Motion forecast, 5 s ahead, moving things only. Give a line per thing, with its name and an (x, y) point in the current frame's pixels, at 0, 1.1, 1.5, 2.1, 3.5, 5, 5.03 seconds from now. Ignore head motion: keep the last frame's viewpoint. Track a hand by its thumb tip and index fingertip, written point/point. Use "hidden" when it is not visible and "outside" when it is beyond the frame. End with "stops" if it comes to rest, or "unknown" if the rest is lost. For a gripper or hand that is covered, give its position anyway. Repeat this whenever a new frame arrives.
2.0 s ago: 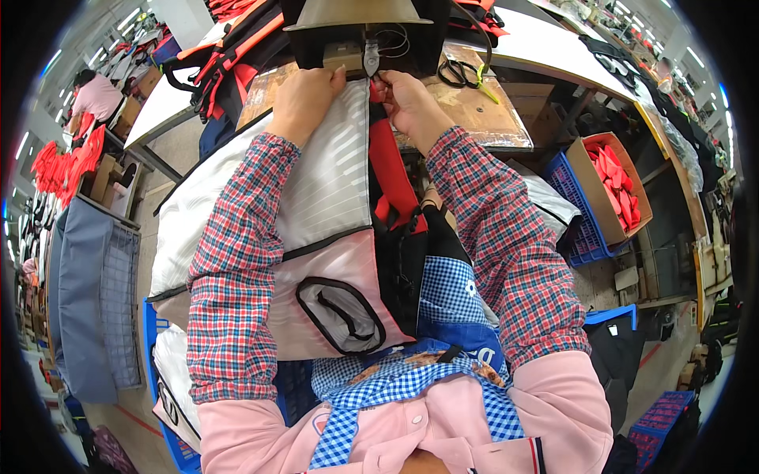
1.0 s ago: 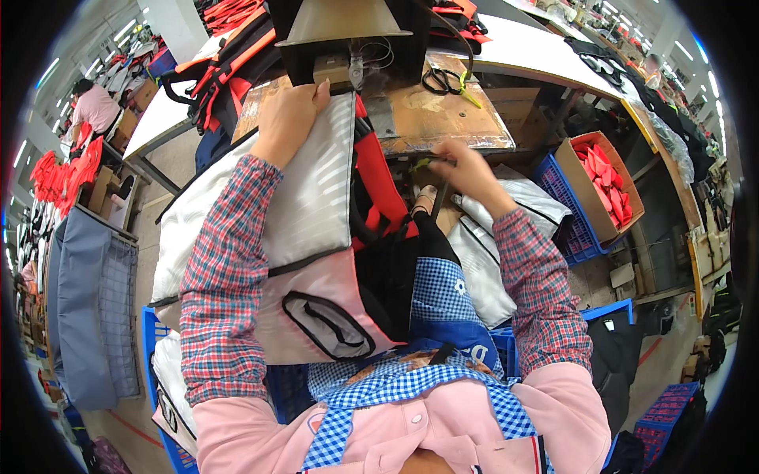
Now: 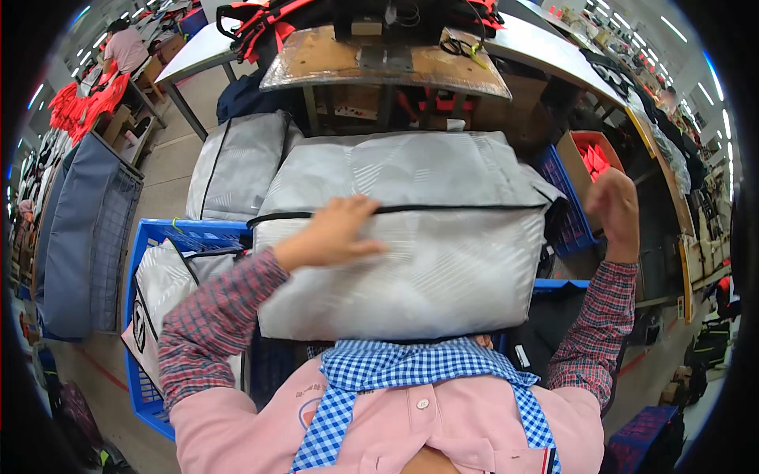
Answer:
silver inside-out bag with black trim: (403, 237) (361, 242) (351, 258) (340, 273) (414, 168) (417, 136) (416, 136)
left hand: (381, 247)/(373, 204) (380, 383)/(403, 356) (266, 249)/(260, 240) (250, 239)/(246, 239) (385, 49)/(385, 63) (378, 18)/(378, 24) (378, 18)/(378, 24)
right hand: (612, 171)/(598, 194) (378, 151)/(395, 153) (386, 154)/(406, 153) (340, 176)/(367, 170) (426, 74)/(447, 88) (426, 39)/(435, 47) (426, 38)/(435, 47)

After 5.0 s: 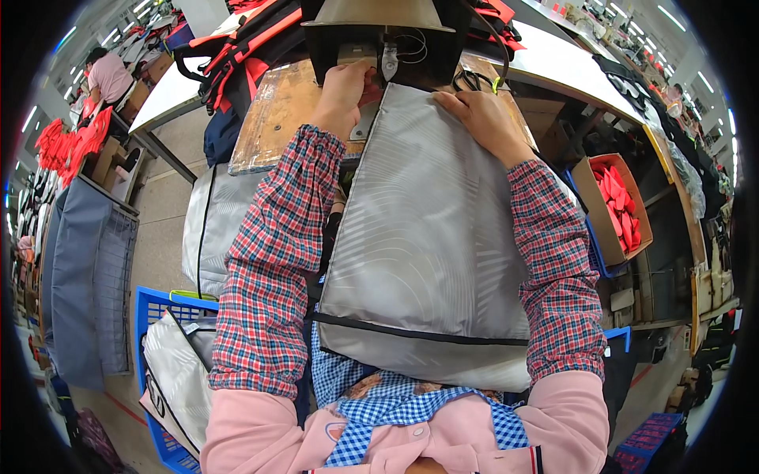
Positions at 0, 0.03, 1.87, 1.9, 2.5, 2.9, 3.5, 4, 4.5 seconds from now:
silver inside-out bag with black trim: (427, 237) (427, 237) (576, 339) (559, 329) (494, 265) (485, 247) (475, 232) (473, 222) (471, 219)
left hand: (370, 62)/(371, 70) (370, 61)/(371, 70) (572, 339)/(579, 303) (538, 322)/(547, 293) (380, 131)/(392, 136) (374, 109)/(384, 117) (379, 86)/(381, 93) (376, 77)/(381, 82) (377, 75)/(377, 81)

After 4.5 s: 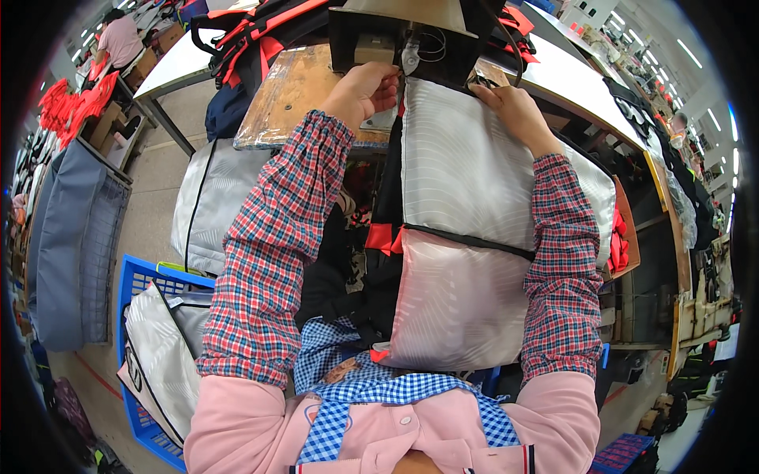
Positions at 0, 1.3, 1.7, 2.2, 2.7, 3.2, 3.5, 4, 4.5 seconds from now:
silver inside-out bag with black trim: (468, 219) (551, 261) (642, 242) (525, 253) stops
silver inside-out bag with black trim: (158, 358) (158, 358) (158, 358) (158, 358) (172, 370) (170, 365) (136, 386) (112, 390) (199, 342)
left hand: (395, 67)/(395, 74) (324, 284)/(305, 261) (354, 312)/(337, 295) (270, 261)/(268, 260) (169, 380)/(159, 387) (171, 376)/(162, 386) (118, 402)/(107, 400) unknown
right hand: (478, 87)/(490, 101) (659, 163)/(656, 148) (721, 200)/(720, 206) (488, 242)/(492, 239) (467, 243)/(469, 241) (469, 246)/(470, 244) (419, 239)/(420, 234) (176, 286)/(151, 203) (214, 378)/(212, 337)

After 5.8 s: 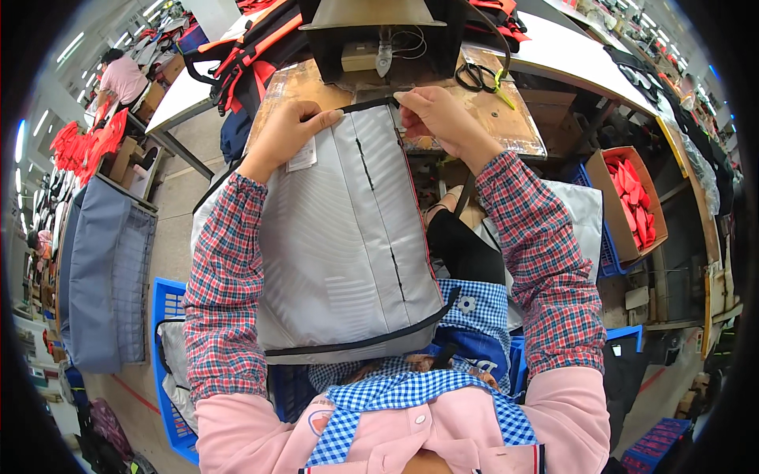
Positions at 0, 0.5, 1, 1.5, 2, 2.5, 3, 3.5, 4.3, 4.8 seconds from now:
silver inside-out bag with black trim: (338, 237) (339, 220) (338, 220) (335, 222) (327, 226) (269, 339) (203, 372) (323, 320) (336, 222) (329, 214)
left hand: (339, 116)/(318, 127) (336, 99)/(320, 110) (336, 92)/(321, 102) (334, 93)/(321, 102) (312, 102)/(300, 113) (256, 318)/(251, 262) (79, 315)/(78, 293) (327, 162)/(302, 171) (366, 102)/(351, 105) (364, 86)/(342, 94)
right hand: (396, 95)/(400, 110) (394, 77)/(399, 89) (393, 73)/(398, 83) (394, 75)/(397, 82) (423, 124)/(423, 117) (299, 271)/(298, 261) (147, 274)/(149, 257) (420, 136)/(406, 156) (396, 93)/(401, 103) (394, 76)/(400, 84)

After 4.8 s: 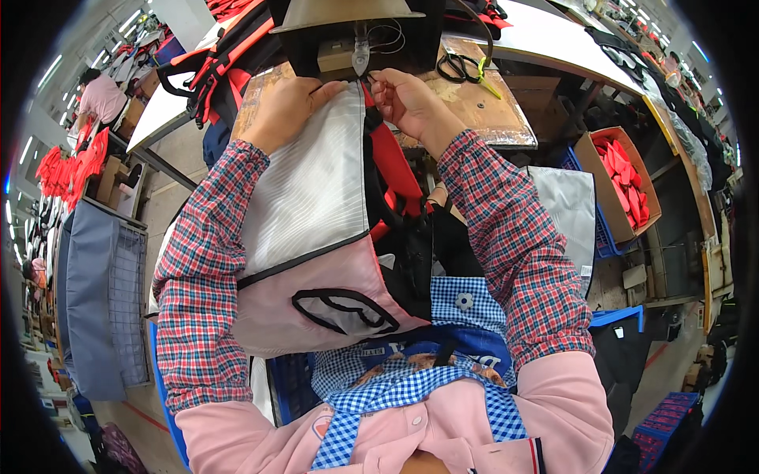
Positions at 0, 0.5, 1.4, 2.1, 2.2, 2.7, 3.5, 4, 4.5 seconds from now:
silver inside-out bag with black trim: (314, 225) (313, 223) (286, 301) (484, 335) (479, 332) (485, 340) (457, 275) (444, 235) (436, 224)
left hand: (342, 86)/(319, 96) (342, 83)/(319, 93) (260, 115)/(220, 132) (346, 281)/(345, 283) (359, 287)/(362, 284) (436, 361)/(408, 359) (352, 130)/(368, 135) (355, 90)/(358, 103) (347, 84)/(357, 99)
right hand: (373, 73)/(379, 81) (373, 73)/(382, 78) (377, 245)/(374, 200) (647, 257)/(644, 246) (647, 271)/(643, 261) (500, 198)/(500, 179) (431, 135)/(436, 135) (418, 101)/(429, 103) (421, 92)/(432, 97)

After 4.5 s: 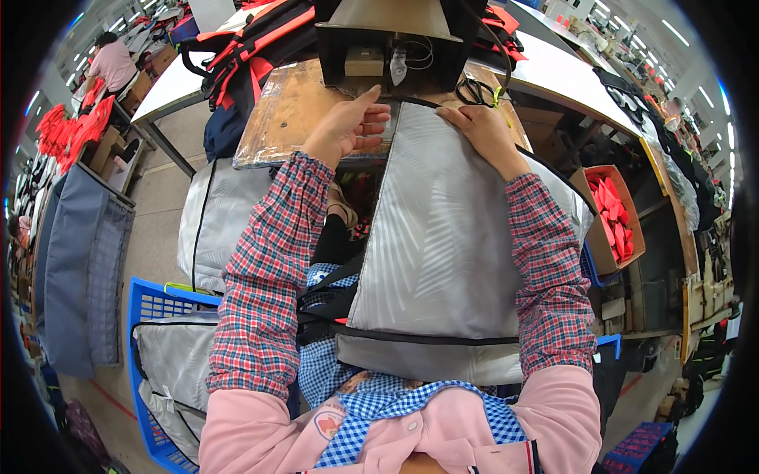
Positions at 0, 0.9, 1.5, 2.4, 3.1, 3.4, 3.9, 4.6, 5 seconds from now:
silver inside-out bag with black trim: (441, 237) (433, 231) (441, 251) (548, 386) (489, 304) (478, 272) (476, 251) (470, 223) (465, 218)
left hand: (377, 92)/(382, 108) (385, 74)/(385, 84) (350, 163)/(352, 139) (593, 334)/(627, 299) (421, 251)/(438, 236) (402, 142)/(408, 144) (396, 117)/(398, 130) (389, 87)/(388, 96) (387, 81)/(387, 88)

